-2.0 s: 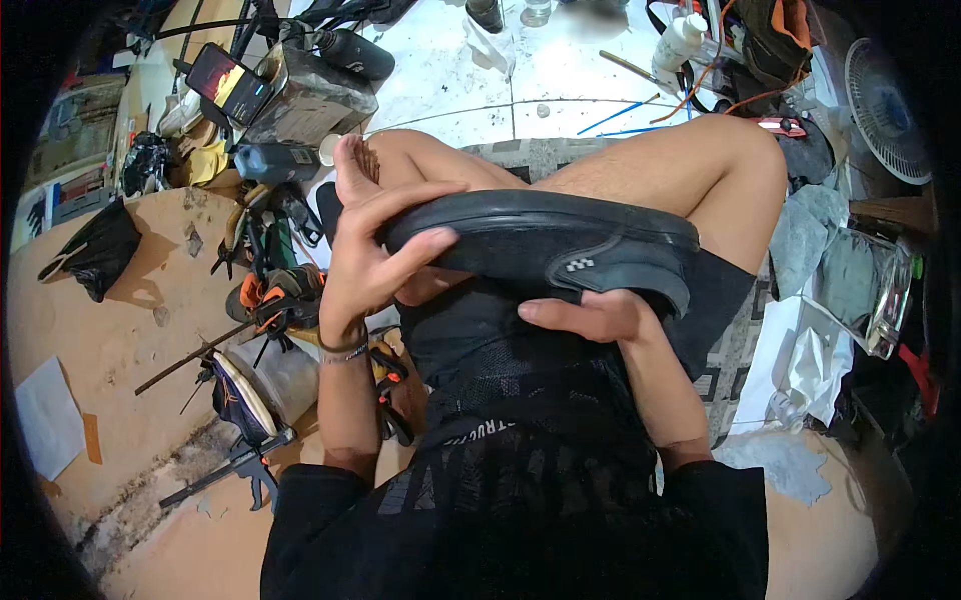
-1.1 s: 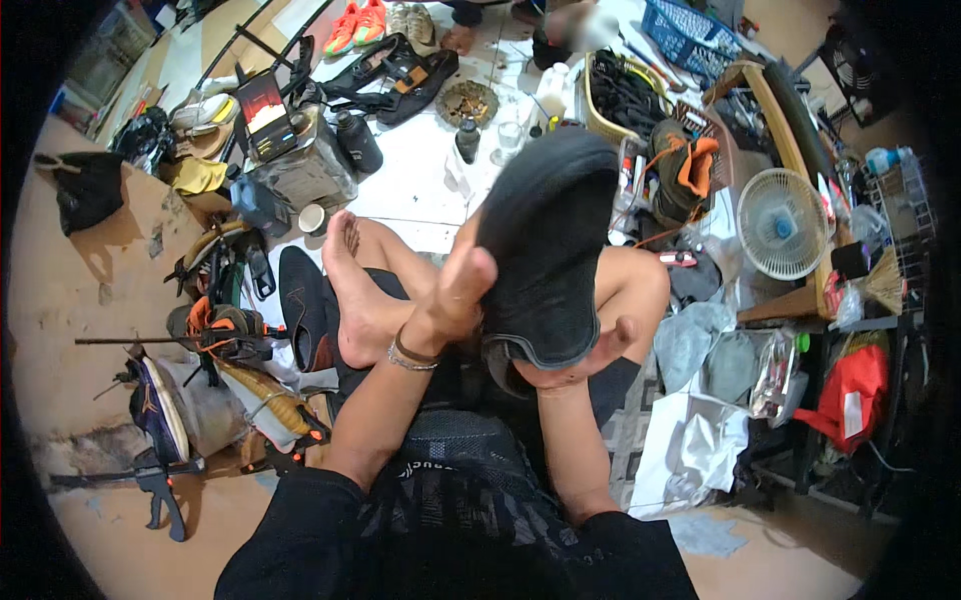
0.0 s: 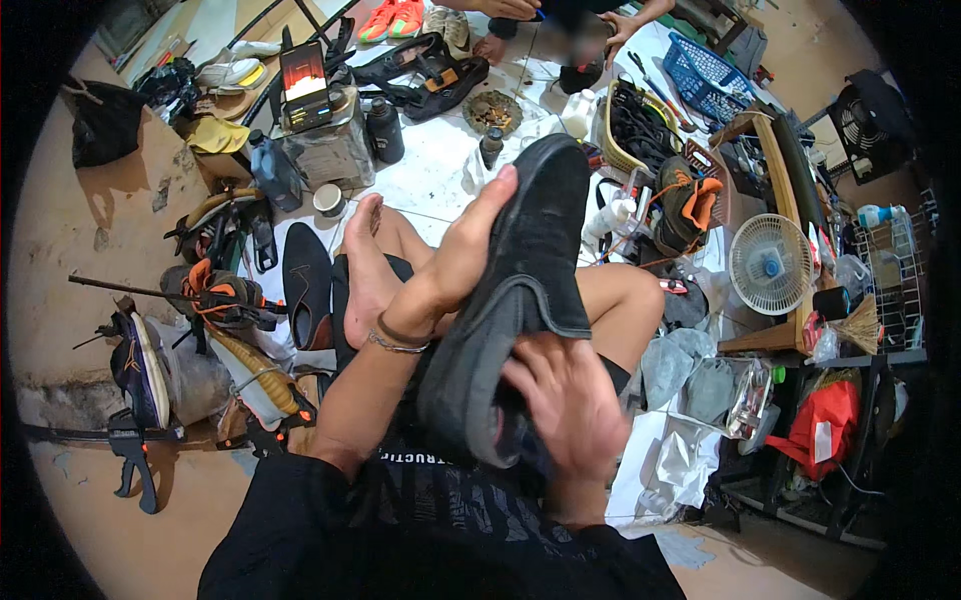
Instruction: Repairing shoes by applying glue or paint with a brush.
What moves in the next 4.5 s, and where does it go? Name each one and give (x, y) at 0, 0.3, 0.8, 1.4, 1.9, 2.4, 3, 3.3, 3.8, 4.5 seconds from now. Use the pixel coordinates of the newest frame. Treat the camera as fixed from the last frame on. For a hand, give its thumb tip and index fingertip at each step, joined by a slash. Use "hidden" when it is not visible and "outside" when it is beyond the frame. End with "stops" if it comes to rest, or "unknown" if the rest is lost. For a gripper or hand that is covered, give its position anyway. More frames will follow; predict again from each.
black slip-on shoe: (510, 297) (519, 372) (532, 405) (525, 404) (510, 415) (514, 422) (514, 415) (500, 391) (490, 398) (462, 339)
left hand: (511, 172)/(524, 175) (505, 234)/(514, 209) (521, 279)/(574, 269) (425, 228)/(466, 192) (506, 264)/(576, 265) (517, 269)/(591, 274) (515, 264)/(586, 270) (448, 244)/(510, 221) (505, 242)/(541, 232) (437, 268)/(463, 270)
right hand: (630, 400)/(545, 294) (526, 404)/(532, 333) (591, 501)/(574, 418) (549, 543)/(565, 418) (513, 537)/(540, 408) (512, 558)/(547, 420) (522, 559)/(542, 410) (568, 511)/(558, 296) (532, 507)/(517, 347) (827, 553)/outside

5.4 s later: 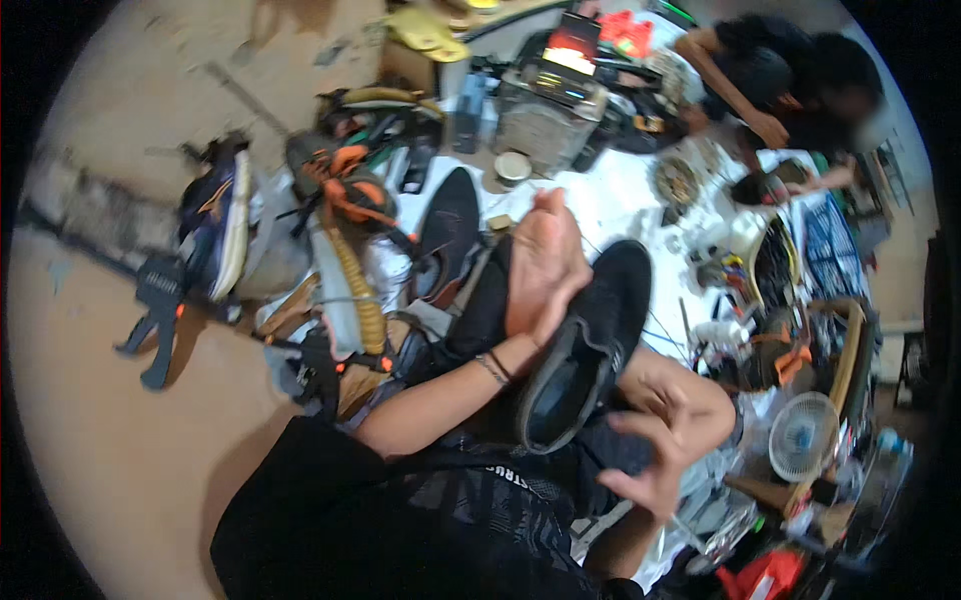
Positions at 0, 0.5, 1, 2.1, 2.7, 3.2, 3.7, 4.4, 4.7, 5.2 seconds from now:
black slip-on shoe: (589, 345) (559, 331) (574, 395) (571, 386) stops
grey plastic paint jug: (470, 114) (470, 114) (470, 114) (443, 82) (552, 53) (611, 214) (605, 232) stops
black jug cap: (481, 67) (481, 67) hidden (451, 28) (562, 108) (656, 208) (648, 226) (648, 229) (647, 232) (680, 198)
left hand: (580, 269)/(582, 257) (546, 258)/(569, 265) (618, 391)/(623, 360) (448, 34)/(432, 49) outside (636, 195)/(632, 189) (623, 192)/(619, 197) stops
right hand: (584, 483)/(614, 421) (619, 504)/(664, 441) (637, 285)/(612, 256) (631, 271)/(590, 246) (626, 274)/(577, 243) (626, 271)/(596, 254) (639, 217)/(661, 239) (639, 224)/(664, 240) (643, 243)/(652, 217) (678, 218)/(683, 187)

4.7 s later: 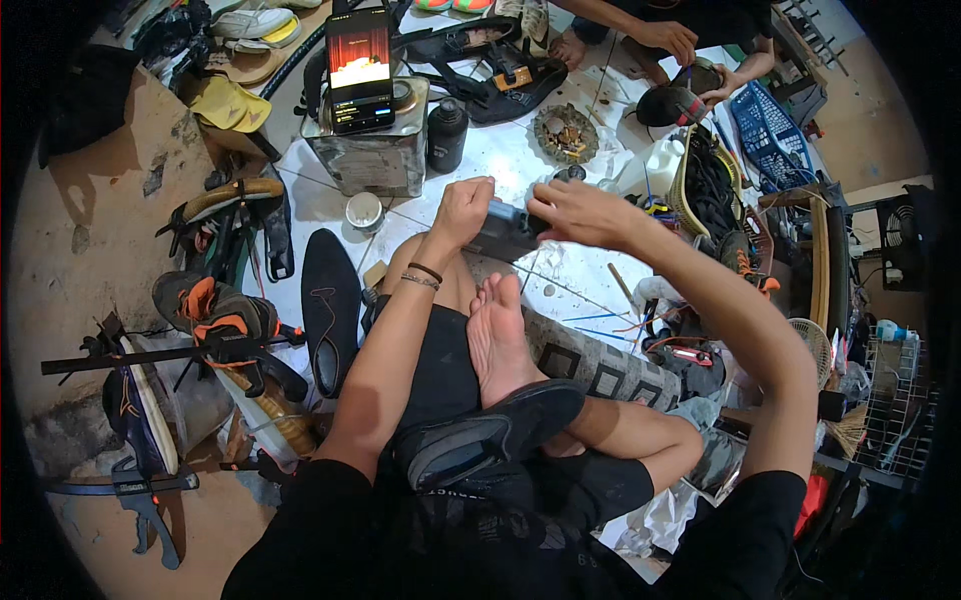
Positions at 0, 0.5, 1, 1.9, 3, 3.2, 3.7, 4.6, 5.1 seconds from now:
grey plastic paint jug: (503, 231) (503, 229) (500, 228) (604, 289) (644, 308) (647, 309) (644, 308) (639, 320) (592, 304)
black jug cap: (538, 223) (557, 184) (660, 333) (592, 361) (593, 385) (593, 386) (596, 390) (601, 393) (613, 380)
left hand: (490, 179)/(487, 200) (493, 181)/(488, 196) (498, 200)/(491, 206) (611, 277)/(581, 258) (662, 372)/(631, 341) (666, 388)/(636, 359) (675, 392)/(639, 367) (692, 391)/(662, 360) (656, 300)/(620, 279)
right hand: (536, 240)/(539, 205) (561, 212)/(554, 172) (662, 376)/(654, 298) (572, 390)/(607, 342) (569, 417)/(612, 368) (569, 417)/(614, 368) (574, 419)/(616, 367) (573, 420)/(626, 371) (587, 404)/(632, 364)

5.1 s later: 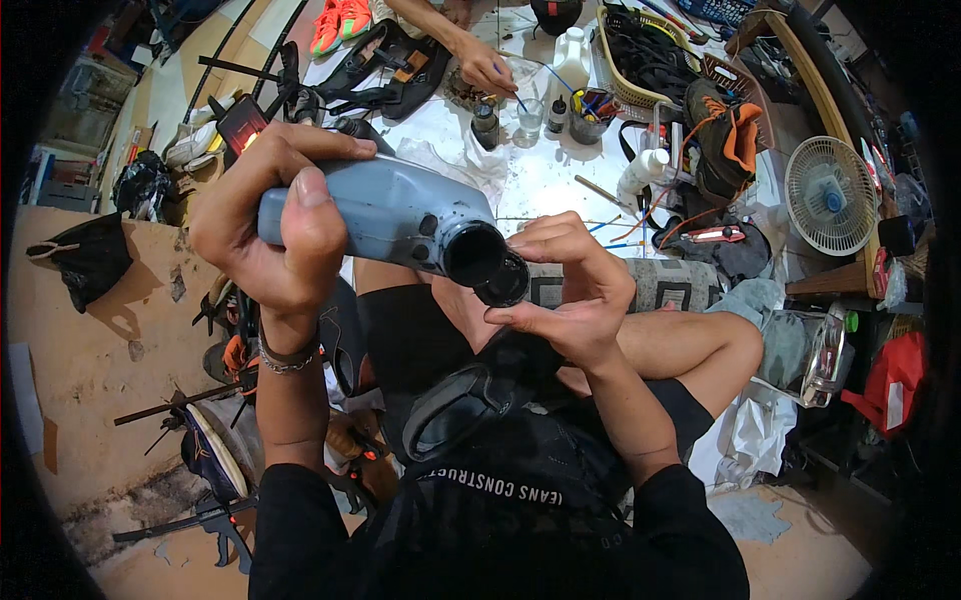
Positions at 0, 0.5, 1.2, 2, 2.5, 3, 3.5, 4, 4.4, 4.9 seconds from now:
black slip-on shoe: (480, 399) (480, 399) (480, 399) (480, 399) (480, 399) (480, 399) (480, 399) (498, 386) (505, 392) (507, 396)
grey plastic paint jug: (383, 214) (388, 198) (419, 176) (414, 177) (410, 181) (410, 181) (410, 181) hidden hidden hidden
black jug cap: (503, 280) (497, 221) (532, 213) stops
blue-handled paintbrush: (601, 226) hidden hidden (577, 220) (569, 198) (590, 185) (639, 201) (608, 277) (622, 288) (614, 380)
left hand: (316, 183)/(320, 186) (328, 151)/(343, 170) (367, 154)/(384, 155) (349, 149)/(370, 149) (342, 157)/(358, 149) (347, 159)/(355, 149) (474, 336)/(469, 328) (465, 410)/(483, 359) (472, 423)/(506, 380) (482, 425)/(516, 390)
right hand: (489, 316)/(517, 254) (498, 251)/(515, 210) (555, 222)/(562, 198) (594, 221)/(590, 210) (555, 208)/(558, 202) (563, 190)/(567, 184) (610, 202)/(613, 200) (578, 274)/(588, 265) (593, 285)/(603, 276) (567, 361)/(586, 352)

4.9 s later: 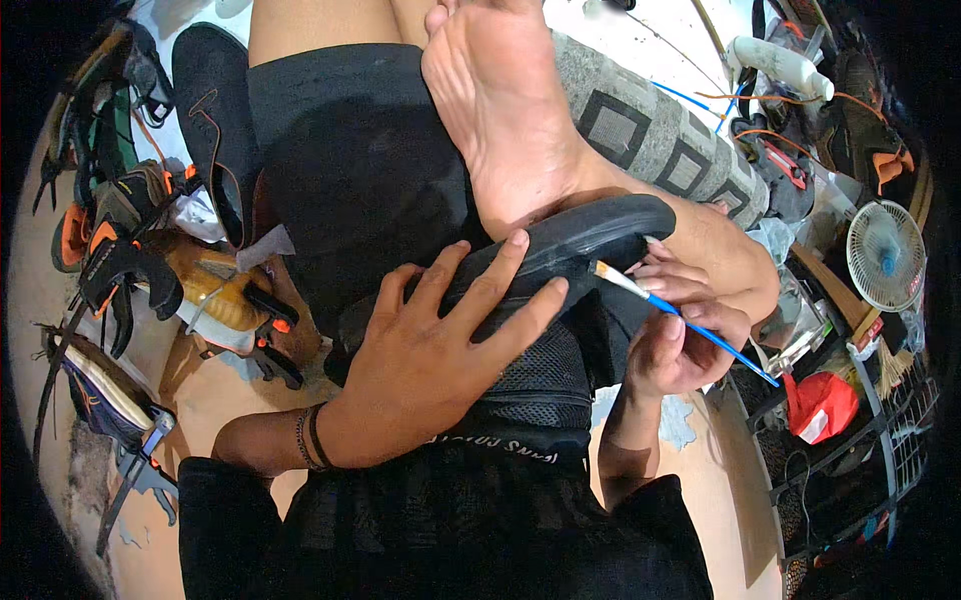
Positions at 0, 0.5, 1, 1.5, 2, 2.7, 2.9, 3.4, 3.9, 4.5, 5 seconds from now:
blue-handled paintbrush: (683, 321) (671, 329) (668, 326) (669, 327) (666, 332) (663, 335) (661, 335) (666, 328) (662, 329) (693, 305) (676, 315)
right hand: (672, 309)/(695, 301) (646, 308)/(671, 304) (633, 308)/(656, 308) (641, 305)/(663, 304) (637, 312)/(656, 312) (641, 312)/(649, 318) (640, 313)/(648, 319) (639, 302)/(655, 309) (637, 295)/(647, 304) (687, 301)/(700, 294) (655, 291)/(675, 301)

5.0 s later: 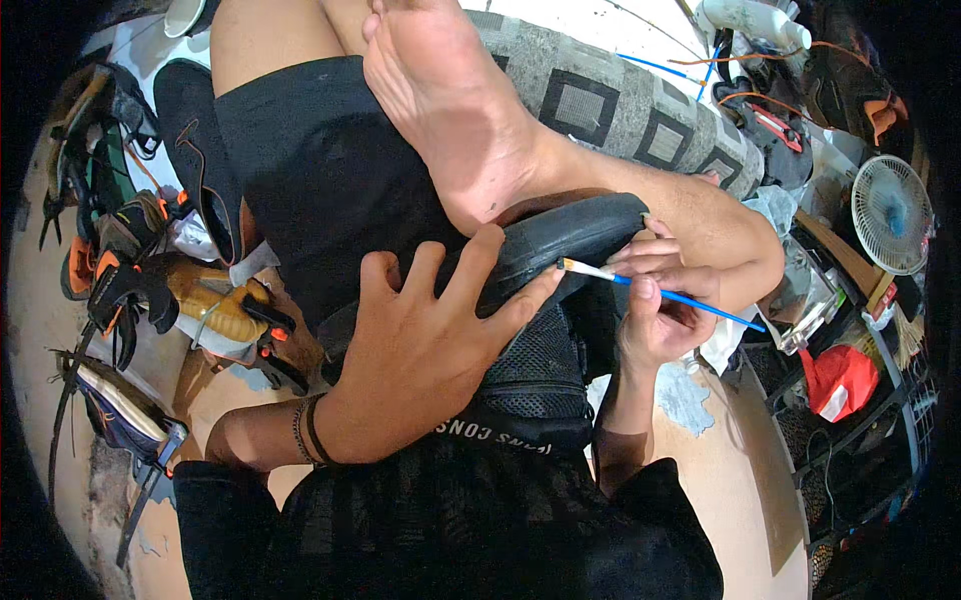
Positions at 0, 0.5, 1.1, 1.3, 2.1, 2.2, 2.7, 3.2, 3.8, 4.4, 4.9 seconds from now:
black slip-on shoe: (505, 274) (504, 272) (502, 271) (501, 269) (501, 265) (500, 264) (500, 262) (497, 251) (497, 260) stops
blue-handled paintbrush: (661, 292) (662, 293) (666, 280) (666, 277) (647, 293) (652, 292) (684, 271) outside (709, 217) (653, 290) (652, 288)
left hand: (474, 320)/(555, 275) (464, 324)/(553, 274) (460, 315)/(547, 270) (456, 314)/(549, 270) (448, 312)/(545, 264) (447, 311)/(544, 263) (446, 312)/(542, 260) (455, 310)/(546, 252) stops
right hand: (635, 268)/(659, 277) (639, 263)/(657, 273) (637, 254)/(659, 267) (638, 249)/(659, 262) (609, 278)/(644, 286) (609, 273)/(643, 284) (664, 242)/(688, 258) outside (680, 197)/(701, 191) (607, 262)/(623, 260) (609, 255)/(623, 260)

